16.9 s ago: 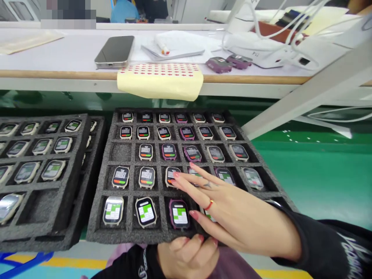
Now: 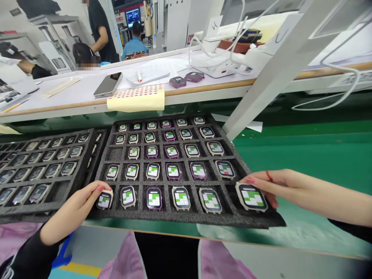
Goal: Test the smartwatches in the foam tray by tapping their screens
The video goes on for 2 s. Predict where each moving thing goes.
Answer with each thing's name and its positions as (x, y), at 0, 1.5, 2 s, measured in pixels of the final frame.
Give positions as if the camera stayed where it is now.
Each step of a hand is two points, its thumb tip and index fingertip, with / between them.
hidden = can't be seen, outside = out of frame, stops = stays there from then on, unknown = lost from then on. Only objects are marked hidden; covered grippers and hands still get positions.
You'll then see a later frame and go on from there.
silver smartwatch: (105, 200) (154, 144) (154, 147)
silver smartwatch: (252, 197) (171, 138) (172, 140)
left hand: (104, 188)/(108, 191) (154, 147)/(158, 134) (153, 143)/(158, 138)
right hand: (239, 177)/(242, 192) (166, 138)/(162, 133) (164, 138)/(163, 136)

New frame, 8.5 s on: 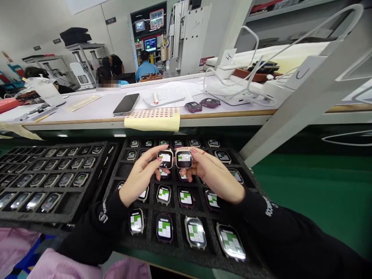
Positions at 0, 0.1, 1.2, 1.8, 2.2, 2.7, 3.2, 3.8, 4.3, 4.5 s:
silver smartwatch: (165, 159) (165, 159) (163, 157) (162, 156) (160, 155) (161, 158) (162, 159) (159, 160) (132, 159) (126, 164)
silver smartwatch: (184, 159) (184, 159) (183, 160) (184, 160) (182, 159) (180, 160) (181, 160) (179, 162) (177, 173) (175, 178)
left hand: (162, 158)/(167, 146) (161, 159)/(166, 146) (166, 163)/(166, 146) (168, 164)/(164, 145) (167, 163)/(161, 144) (167, 160)/(163, 147) (169, 165)/(165, 147) (165, 163)/(163, 152) (129, 146)/(137, 150) (124, 151)/(130, 158)
right hand: (188, 148)/(176, 152) (189, 149)/(176, 150) (188, 150)/(176, 151) (188, 150)/(176, 152) (182, 158)/(173, 150) (179, 163)/(172, 152) (179, 165)/(173, 152) (177, 168)/(172, 154) (173, 184)/(168, 165) (173, 185)/(170, 170)

